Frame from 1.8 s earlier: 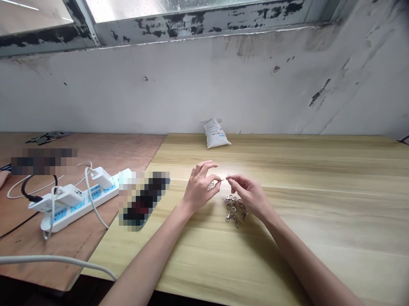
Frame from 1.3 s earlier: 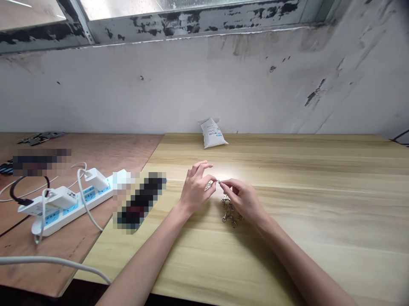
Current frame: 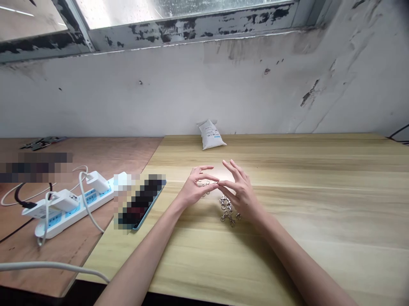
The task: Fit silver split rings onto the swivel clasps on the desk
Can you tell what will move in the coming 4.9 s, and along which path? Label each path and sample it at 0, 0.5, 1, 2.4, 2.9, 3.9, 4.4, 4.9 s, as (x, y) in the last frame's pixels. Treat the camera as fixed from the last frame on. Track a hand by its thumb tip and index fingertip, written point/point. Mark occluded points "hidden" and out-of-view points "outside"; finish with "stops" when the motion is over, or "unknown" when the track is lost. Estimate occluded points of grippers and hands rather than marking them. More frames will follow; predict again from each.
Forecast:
silver swivel clasp: (220, 184) (219, 182) (220, 181) (208, 191) (209, 195) (210, 195) (210, 199) (209, 198)
silver split ring: (217, 184) (216, 182) (215, 180) (204, 193) (207, 200) (205, 198) (205, 202) (205, 202)
left hand: (218, 185)/(219, 181) (216, 183)/(215, 185) (215, 182)/(216, 180) (203, 197)/(204, 193) (208, 202)/(206, 200) (203, 199)/(203, 199) (204, 202)/(205, 202) (205, 204)/(207, 206)
right hand: (219, 185)/(215, 186) (222, 183)/(219, 185) (223, 183)/(221, 185) (210, 195)/(209, 197) (208, 200)/(207, 202) (213, 201)/(212, 202) (211, 204)/(211, 204) (212, 206)/(208, 206)

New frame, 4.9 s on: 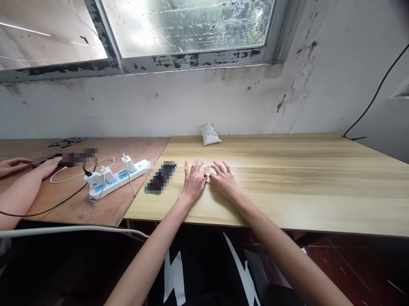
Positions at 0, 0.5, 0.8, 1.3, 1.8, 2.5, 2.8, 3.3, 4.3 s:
silver swivel clasp: (210, 176) (210, 176) (212, 177) (212, 175) (213, 166) (223, 168) stops
silver swivel clasp: hidden hidden hidden hidden hidden hidden (218, 176) (217, 175) (219, 164)
silver split ring: (207, 176) (208, 177) (209, 178) (206, 177) (208, 163) hidden hidden hidden hidden
left hand: (207, 177)/(208, 179) (207, 177)/(211, 175) (209, 180)/(209, 181) (205, 177)/(204, 179) (207, 162)/(207, 163) (205, 166)/(206, 167) (205, 165)/(207, 167) (209, 166)/(209, 165) (210, 164)/(210, 165)
right hand: (212, 178)/(209, 180) (212, 178)/(210, 178) (213, 178)/(212, 179) (213, 175)/(211, 177) (216, 165)/(213, 167) (227, 169)/(226, 170) (220, 173)/(220, 177) (219, 171)/(219, 176) (223, 165)/(220, 166)

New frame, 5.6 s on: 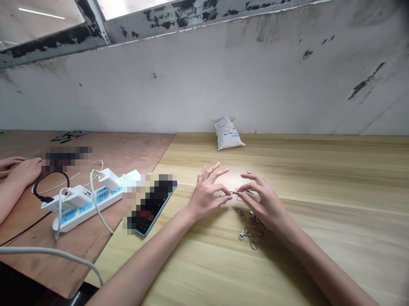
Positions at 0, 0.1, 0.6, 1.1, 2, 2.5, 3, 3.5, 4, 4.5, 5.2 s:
silver swivel clasp: (235, 193) (236, 192) (235, 195) (234, 192) (255, 187) (259, 187) stops
silver swivel clasp: hidden hidden hidden hidden (241, 214) (240, 211) (243, 208) (244, 204) (237, 196) (234, 197) (239, 194)
silver split ring: hidden hidden hidden hidden hidden hidden hidden (231, 198) (231, 195) (231, 197) (216, 187)
left hand: (231, 196)/(229, 196) (231, 197)/(230, 197) (235, 193)/(234, 193) (233, 191)/(232, 191) (238, 209)/(240, 204) (235, 198)/(239, 197) (235, 198)/(230, 201) (229, 197)/(229, 199) (228, 196)/(229, 197) (232, 197)/(232, 198) (213, 186)/(215, 184)
right hand: (240, 191)/(239, 194) (240, 191)/(239, 193) (235, 197)/(229, 195) (237, 195)/(231, 194) (257, 186)/(253, 183) (243, 206)/(246, 215) (248, 205)/(249, 212) (250, 204)/(249, 209) (241, 197)/(237, 199) (236, 199)/(230, 196) (241, 194)/(236, 193)

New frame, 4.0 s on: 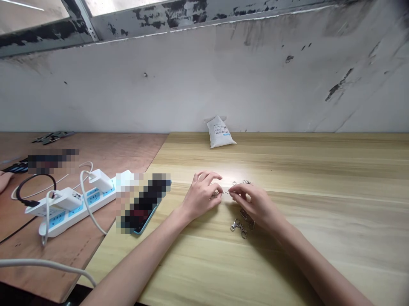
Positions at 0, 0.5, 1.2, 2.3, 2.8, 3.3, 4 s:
silver split ring: (222, 192) (223, 194) (209, 185) (216, 191) (219, 191) (223, 187) (220, 186)
left hand: (220, 192)/(221, 193) (223, 194)/(223, 194) (206, 184)/(208, 182) (214, 191)/(216, 192) (217, 191)/(219, 191) (221, 189)/(226, 188) (223, 185)/(224, 187)

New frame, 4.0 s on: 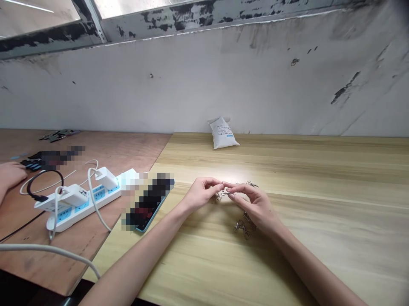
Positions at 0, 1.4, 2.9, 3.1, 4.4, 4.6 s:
silver swivel clasp: (228, 191) (235, 185) stops
silver split ring: (224, 186) (228, 202) (227, 187) (225, 188) (222, 183) (223, 183)
left hand: (227, 186)/(228, 188) (230, 205)/(228, 204) (228, 188)/(229, 187) (227, 188)/(226, 187) (222, 183)/(226, 183) (224, 186)/(227, 181)
right hand: (230, 196)/(228, 194) (239, 185)/(236, 186) (235, 188)/(232, 190) (234, 189)/(230, 190) (239, 189)/(235, 188) (240, 188)/(237, 187)

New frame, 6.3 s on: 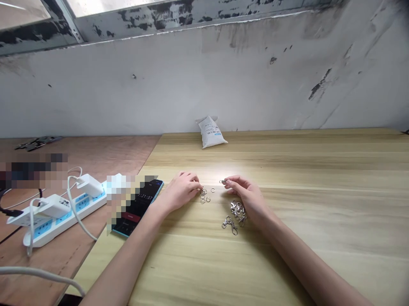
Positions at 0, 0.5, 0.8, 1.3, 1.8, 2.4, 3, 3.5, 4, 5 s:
silver swivel clasp: (224, 181) (222, 183) (216, 188) (216, 188) (216, 187) (217, 189) (216, 190) (215, 187) (214, 184) (213, 178)
silver split ring: (202, 188) (208, 188) (212, 188) (212, 188) (213, 188) (212, 190) (213, 190) (213, 188) hidden hidden
left hand: (200, 188)/(204, 192) (206, 189)/(207, 191) (211, 188)/(212, 190) (212, 189)/(213, 192) (213, 190)/(215, 192) (209, 188)/(210, 190) (213, 189)/(215, 190) (214, 189)/(215, 184) (213, 190)/(213, 193) (204, 190)/(204, 186)
right hand: (227, 181)/(225, 182) (225, 182)/(223, 184) (220, 188)/(217, 191) (221, 190)/(216, 190) (222, 189)/(216, 189) (222, 191)/(219, 189) (219, 192)/(216, 192) (218, 190)/(213, 191) (228, 182)/(225, 193) (232, 196)/(232, 203)

